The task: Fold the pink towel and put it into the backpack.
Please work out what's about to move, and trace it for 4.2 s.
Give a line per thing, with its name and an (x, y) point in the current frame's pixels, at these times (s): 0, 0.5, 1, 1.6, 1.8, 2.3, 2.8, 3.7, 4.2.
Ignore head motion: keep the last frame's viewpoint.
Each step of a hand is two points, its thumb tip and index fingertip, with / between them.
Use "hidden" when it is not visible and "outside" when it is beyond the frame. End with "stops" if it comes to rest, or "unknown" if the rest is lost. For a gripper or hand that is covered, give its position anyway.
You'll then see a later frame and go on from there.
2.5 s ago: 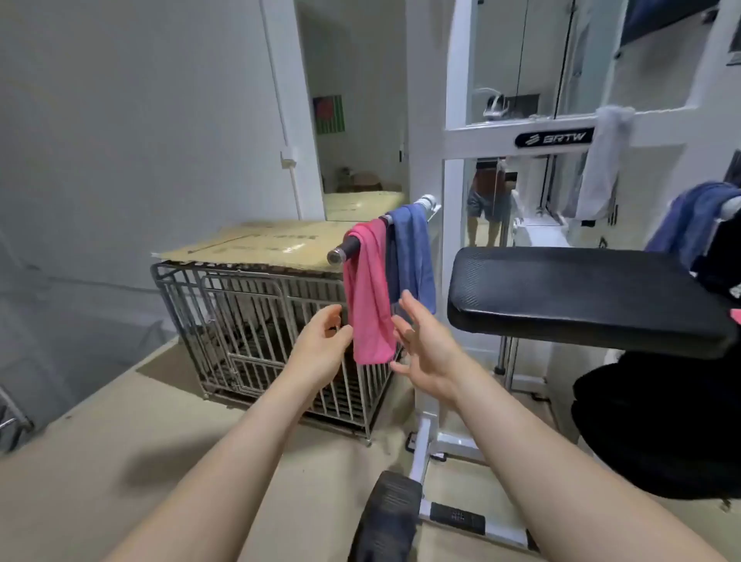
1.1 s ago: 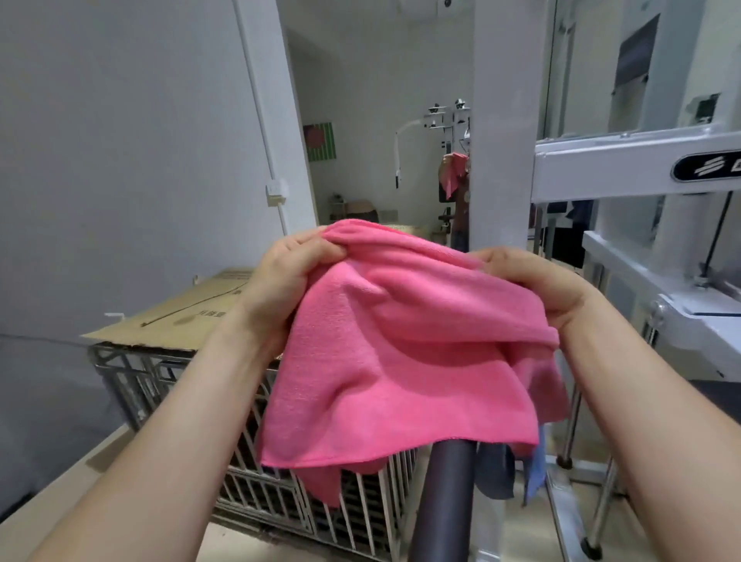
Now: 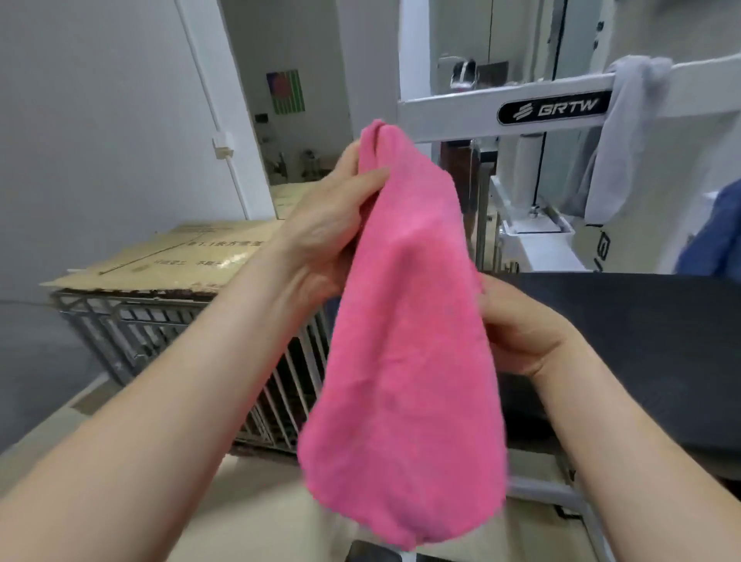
pink towel: (405, 348) (510, 406) (618, 466) (584, 399) (583, 374) (594, 365) (604, 360) (700, 353) (601, 340)

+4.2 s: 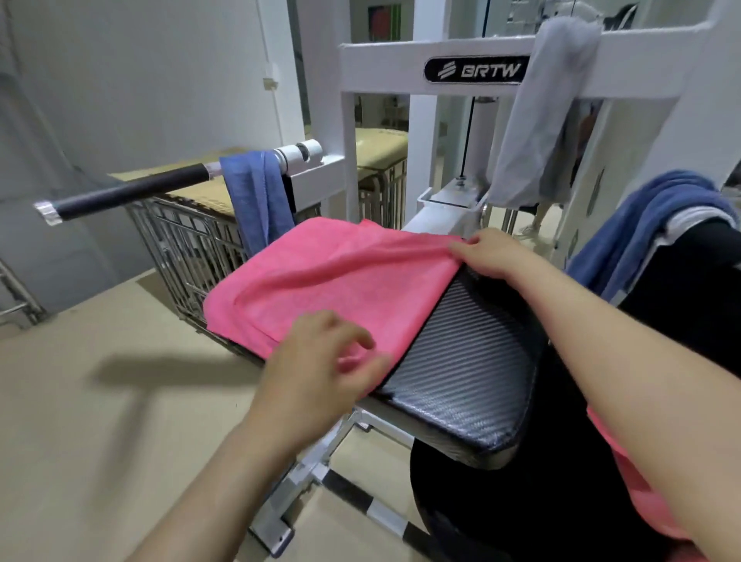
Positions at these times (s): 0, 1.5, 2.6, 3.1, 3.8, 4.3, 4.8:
pink towel: (336, 284) (391, 335) (374, 333) (368, 311) (345, 96) (318, 262) (300, 285)
left hand: (383, 350)/(373, 341) (280, 312)/(294, 287) (328, 225)/(324, 229) (297, 218)/(304, 211) (239, 87)/(253, 79) (227, 290)/(244, 290) (199, 336)/(213, 344)
right hand: (446, 243)/(463, 260) (351, 210)/(358, 210) (334, 243)/(351, 233) (439, 233)/(450, 233) (454, 67)/(460, 64) (411, 303)/(419, 316) (422, 364)/(408, 361)

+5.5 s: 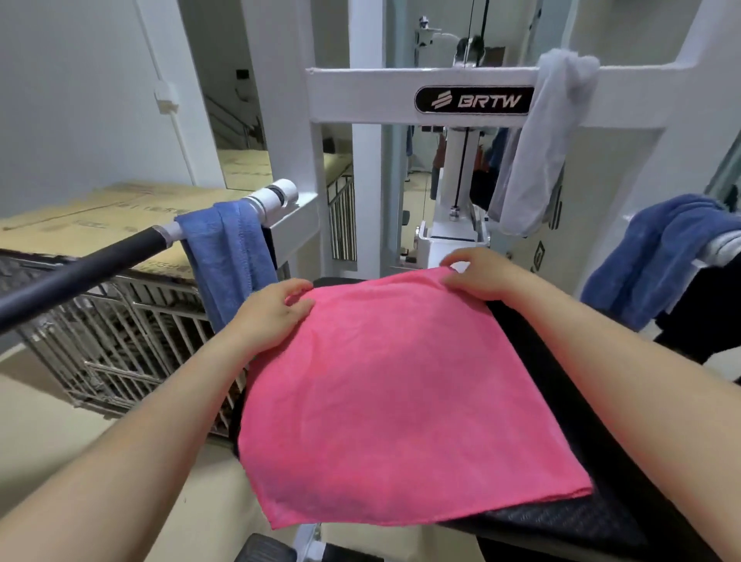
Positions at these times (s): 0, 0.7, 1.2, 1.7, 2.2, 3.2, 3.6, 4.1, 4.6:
pink towel: (399, 400) (387, 372) (390, 367) (397, 367) (398, 386) (387, 397) (386, 389) (398, 373) (359, 374)
left hand: (313, 301)/(314, 286) (308, 265)/(296, 287) (288, 263)/(285, 266) (264, 345)/(286, 328) (268, 434)/(280, 425) (282, 457)/(304, 454) (297, 344)/(282, 364) (285, 372)/(268, 377) (294, 520)/(330, 445)
right hand: (440, 276)/(438, 268) (448, 266)/(442, 267) (438, 246)/(431, 243) (500, 307)/(491, 297) (542, 378)/(533, 385) (457, 326)/(476, 335) (377, 343)/(374, 308) (461, 299)/(458, 287) (320, 523)/(300, 397)

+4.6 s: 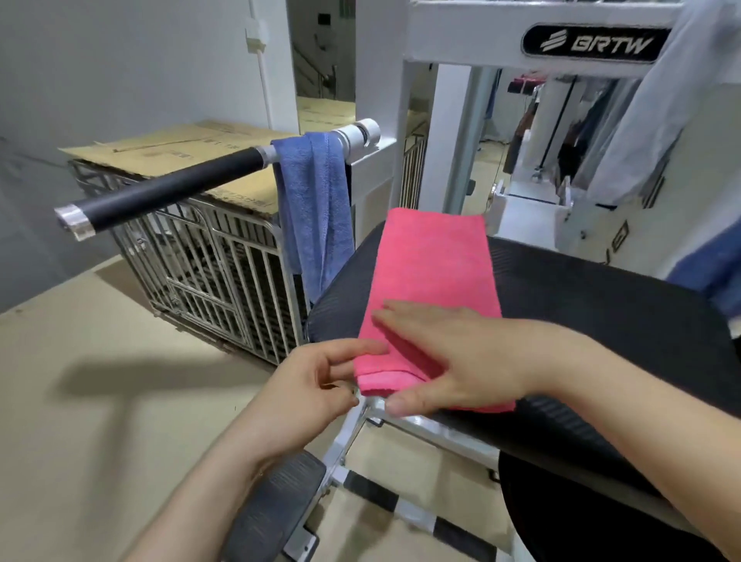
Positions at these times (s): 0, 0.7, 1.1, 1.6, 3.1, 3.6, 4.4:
pink towel: (432, 295) (422, 326) (425, 310) (415, 311) (460, 306) (451, 321) (450, 302)
left hand: (359, 403)/(395, 353) (360, 396)/(390, 395) (383, 253)/(388, 281) (368, 257)/(393, 233) (403, 208)/(401, 198) (425, 274)/(421, 268) (563, 517)/(581, 525)
right hand: (386, 405)/(373, 309) (471, 421)/(480, 436) (449, 264)/(443, 253) (440, 252)/(433, 252) (515, 231)/(486, 238) (496, 289)/(491, 249) outside

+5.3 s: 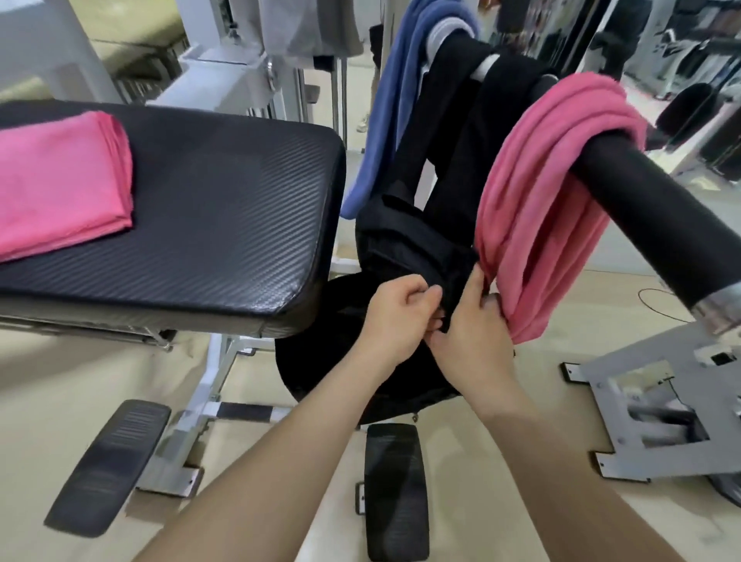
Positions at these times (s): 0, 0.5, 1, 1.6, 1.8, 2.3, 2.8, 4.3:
pink towel: (60, 183) (60, 183) (60, 183) (60, 183) (60, 183) (60, 183) (60, 183) (391, 451)
black backpack: (388, 307) (391, 349) (413, 415) (301, 486) (298, 469) (349, 448) (384, 447) (376, 471)
left hand: (438, 290)/(435, 307) (318, 450)/(332, 454) (446, 522)/(377, 547) outside (255, 432)/(261, 342) (285, 364)/(297, 329) (279, 356)/(275, 372) (286, 373)/(296, 359)
right hand: (430, 319)/(482, 260) (490, 309)/(507, 256) (405, 358)/(381, 317) (366, 344)/(363, 335) (356, 362)/(353, 352) (384, 360)/(386, 356) (385, 365)/(381, 351) (406, 452)/(377, 416)

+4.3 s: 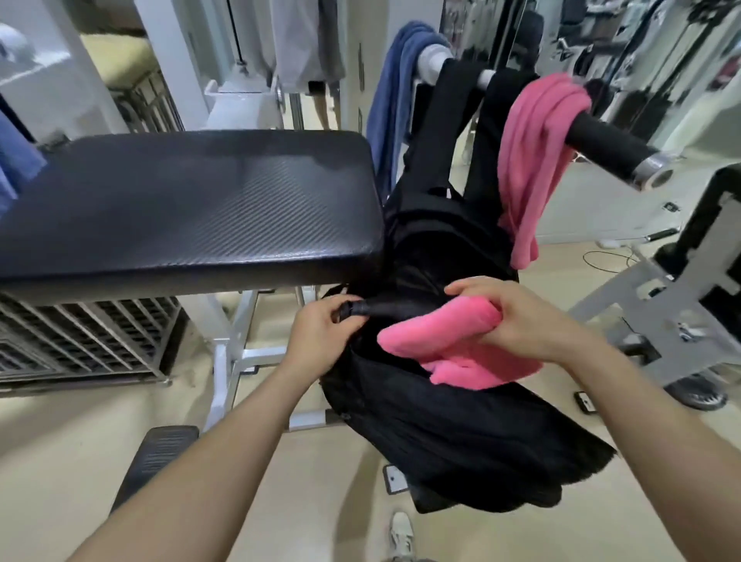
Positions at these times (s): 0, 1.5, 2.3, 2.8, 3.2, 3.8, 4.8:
pink towel: (461, 342) (410, 416) (384, 392) (380, 371) (372, 344) hidden hidden
pink towel: (535, 156) (535, 156) (535, 156) (535, 156) (535, 156) (535, 156) (612, 198)
black backpack: (446, 371) (481, 404) (446, 404) (424, 372) (407, 351) (440, 307) (434, 329)
left hand: (363, 315)/(367, 304) (368, 464)/(371, 451) (322, 461)/(333, 450) (321, 448)/(329, 433) (339, 439)/(335, 409) (386, 341)/(402, 317) (628, 136)/(640, 140)
right hand: (473, 338)/(447, 318) (416, 421)/(419, 408) (376, 401)/(380, 378) (380, 418)/(373, 383) (397, 504)/(421, 492) (482, 320)/(479, 276) (635, 58)/(579, 117)

